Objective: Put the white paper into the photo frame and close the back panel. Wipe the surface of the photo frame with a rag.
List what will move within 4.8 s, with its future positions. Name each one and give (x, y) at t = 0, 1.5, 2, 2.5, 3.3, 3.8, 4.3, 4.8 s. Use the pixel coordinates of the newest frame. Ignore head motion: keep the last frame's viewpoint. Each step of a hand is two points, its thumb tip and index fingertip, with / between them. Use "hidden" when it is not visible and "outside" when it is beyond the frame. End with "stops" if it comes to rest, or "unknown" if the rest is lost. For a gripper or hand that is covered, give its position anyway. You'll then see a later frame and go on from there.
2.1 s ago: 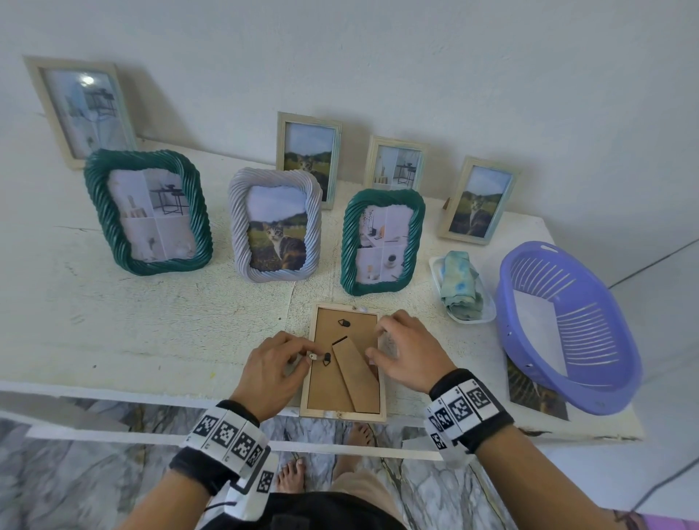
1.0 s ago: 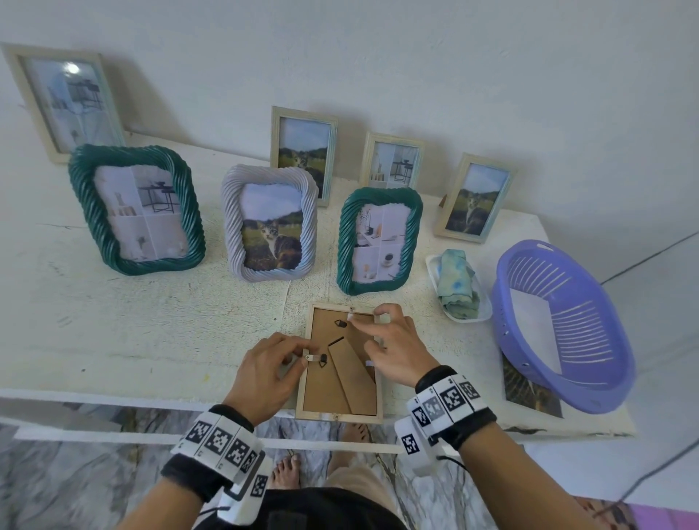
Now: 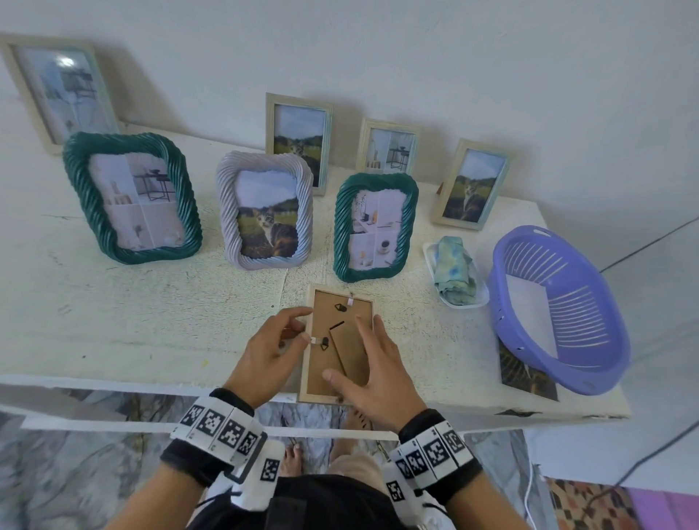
light wooden photo frame: (336, 345) (334, 318) (342, 314) (335, 321) (331, 322) (330, 316) (331, 309) (330, 315)
blue-green rag: (454, 270) (449, 247) (402, 277) (344, 307) (326, 325) (347, 313) (351, 302) (345, 274)
left hand: (307, 334)/(314, 313) (295, 283)/(301, 259) (310, 277)/(308, 246) (309, 281)/(303, 249) (303, 285)/(296, 250) (295, 282)/(290, 247) (297, 276)/(290, 239) (301, 277)/(298, 240)
right hand: (325, 372)/(357, 311) (441, 264)/(449, 247) (403, 291)/(397, 259) (342, 319)/(331, 302) (335, 329)/(325, 320) (353, 319)/(348, 313) (360, 303)/(354, 298) (351, 281)/(352, 276)

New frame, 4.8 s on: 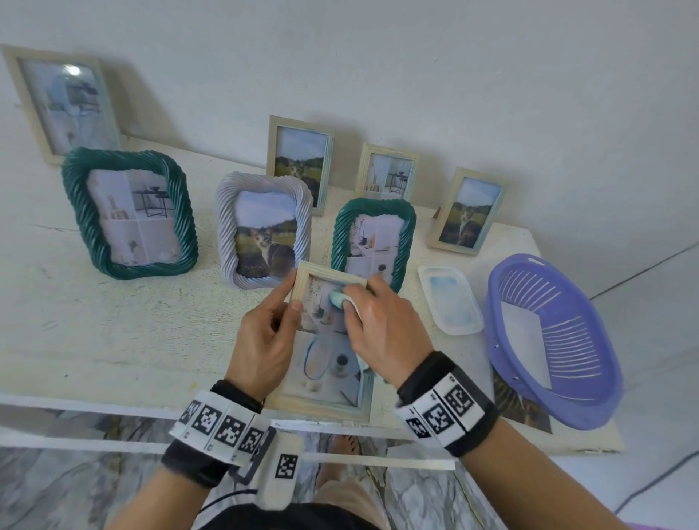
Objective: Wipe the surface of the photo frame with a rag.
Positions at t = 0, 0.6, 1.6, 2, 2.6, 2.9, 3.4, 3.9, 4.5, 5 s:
light wooden photo frame: (325, 341) (322, 339) (318, 335) (316, 331) (305, 331) (316, 340) (318, 341) (313, 331) (319, 341) (310, 336)
blue-green rag: (342, 299) (305, 362) (305, 342) (292, 349) (304, 372) (329, 326) (332, 312) (301, 331) (333, 292) (302, 377)
left hand: (297, 301)/(296, 263) (289, 303)/(284, 269) (281, 299)/(276, 266) (278, 296)/(275, 266) (265, 295)/(259, 268) (277, 301)/(272, 272) (283, 300)/(280, 266) (273, 295)/(271, 263) (285, 298)/(285, 264) (275, 297)/(278, 267)
right hand: (347, 306)/(348, 301) (317, 364)/(312, 361) (310, 354)/(308, 350) (299, 360)/(297, 356) (314, 378)/(304, 373) (329, 336)/(331, 328) (337, 313)/(346, 310) (295, 341)/(296, 335) (337, 301)/(341, 291) (315, 391)/(305, 389)

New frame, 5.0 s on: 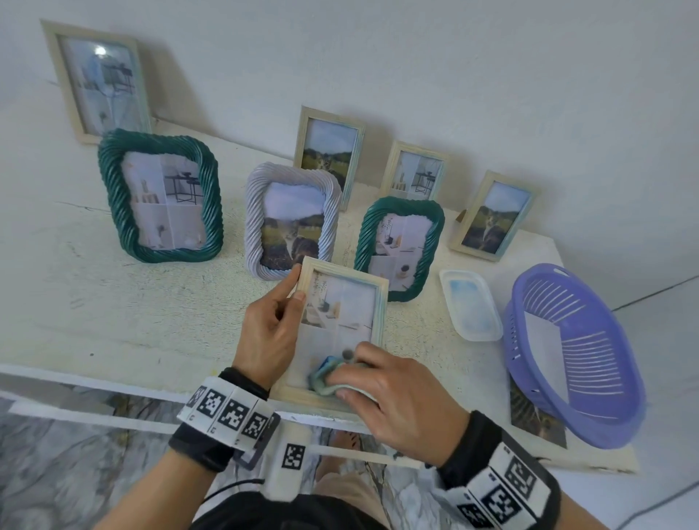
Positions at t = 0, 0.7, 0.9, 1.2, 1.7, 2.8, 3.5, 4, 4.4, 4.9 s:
light wooden photo frame: (334, 333) (344, 342) (349, 339) (350, 331) (369, 327) (412, 312) (397, 306) (404, 301) (431, 297) (456, 304)
blue-green rag: (327, 375) (353, 322) (341, 328) (340, 385) (472, 308) (427, 309) (484, 269) (465, 281) (494, 296) (494, 296)
left hand: (302, 292)/(306, 262) (316, 293)/(313, 259) (317, 296)/(319, 261) (316, 291)/(314, 260) (334, 289)/(332, 257) (387, 271)/(379, 237) (367, 270)/(358, 238) (373, 261)/(364, 236) (409, 261)/(390, 247) (475, 294)/(461, 294)
right hand: (339, 391)/(329, 387) (344, 311)/(346, 302) (333, 329)/(332, 316) (343, 388)/(331, 380) (474, 297)/(470, 274) (422, 287)/(409, 279) (486, 269)/(485, 245) (458, 301)/(468, 273) (480, 290)/(456, 284) (457, 320)/(465, 293)

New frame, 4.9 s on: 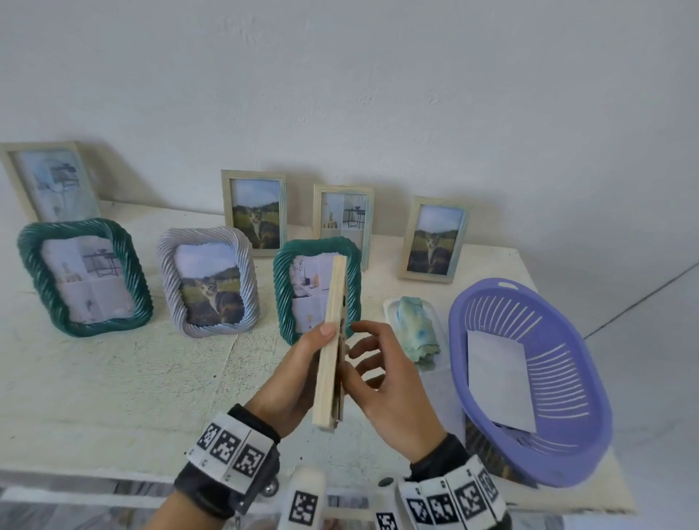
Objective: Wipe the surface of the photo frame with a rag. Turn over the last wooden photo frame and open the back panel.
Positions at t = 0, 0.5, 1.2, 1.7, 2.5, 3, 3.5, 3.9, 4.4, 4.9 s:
light wooden photo frame: (332, 342) (339, 348) (151, 197) (91, 112) (150, 200) stops
light wooden photo frame: (51, 185) (51, 185) (51, 185) (51, 185) (51, 185) (51, 185) (51, 184) (8, 106) (152, 232) (252, 378)
interior collage photo print: (52, 186) (52, 186) (52, 186) (52, 186) (52, 186) (52, 186) (53, 185) (11, 107) (155, 233) (251, 375)
left hand: (341, 330)/(360, 328) (327, 331)/(307, 293) (60, 93)/(130, 152) (44, 38)/(83, 83) (125, 151)/(148, 182) (27, 119)/(37, 119) (1, 163)/(16, 155) outside (90, 195)/(99, 153) (256, 400)/(210, 304)
right hand: (337, 359)/(346, 329) (384, 337)/(355, 358) (219, 176)/(212, 161) (126, 78)/(118, 40) (169, 163)/(179, 166) (119, 116)/(132, 121) (56, 144)/(72, 150) (52, 67)/(54, 80) (156, 182)/(193, 147) (289, 336)/(284, 320)

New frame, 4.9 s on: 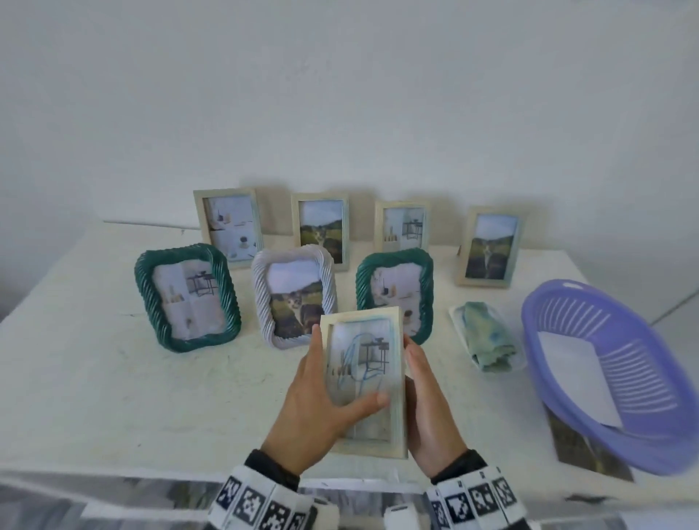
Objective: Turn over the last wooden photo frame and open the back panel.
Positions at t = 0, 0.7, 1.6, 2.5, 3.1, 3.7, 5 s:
light wooden photo frame: (364, 380) (374, 395) (383, 434) stops
brown back panel with stand: hidden (408, 424) (403, 454) (397, 446) (392, 444) (388, 448) (386, 451)
left hand: (388, 397)/(322, 314) (368, 405)/(347, 348) (358, 415)/(347, 393) (350, 405)/(343, 401) (349, 405)/(342, 400) (352, 411)/(344, 398) (346, 417)/(344, 398)
right hand: (404, 339)/(386, 326) (426, 362)/(399, 367) (403, 420)/(405, 418) (391, 376)/(400, 366) (391, 370)/(400, 375) (382, 508)/(403, 496) (378, 464)/(390, 443)

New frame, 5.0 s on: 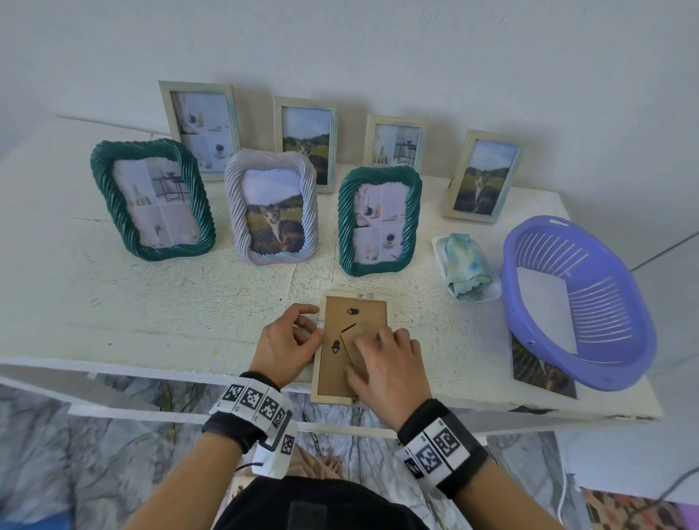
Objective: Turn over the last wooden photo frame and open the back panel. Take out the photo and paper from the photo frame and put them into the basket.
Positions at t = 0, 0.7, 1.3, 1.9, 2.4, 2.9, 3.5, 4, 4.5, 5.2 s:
brown back panel with stand: (353, 346) (424, 349) (444, 351) stops
interior collage photo print: hidden (356, 347) (354, 346) (349, 343) (356, 330) (363, 335) (458, 368) (531, 412) (544, 369) (542, 371)
left hand: (320, 330)/(318, 312) (319, 330)/(319, 313) (321, 330)/(320, 313) (322, 330)/(320, 313) (340, 319)/(330, 292) (347, 290)/(371, 303) (425, 305)/(430, 289) (519, 322)/(526, 302) (535, 314)/(538, 298) (516, 337)/(530, 313)
right hand: (347, 371)/(360, 354) (419, 361)/(420, 340) (333, 385)/(358, 312) (323, 382)/(354, 302) (328, 369)/(356, 292) (374, 335)/(391, 287) (489, 390)/(479, 384) (564, 462)/(560, 442) (578, 386)/(584, 392) (662, 289)/(670, 292)

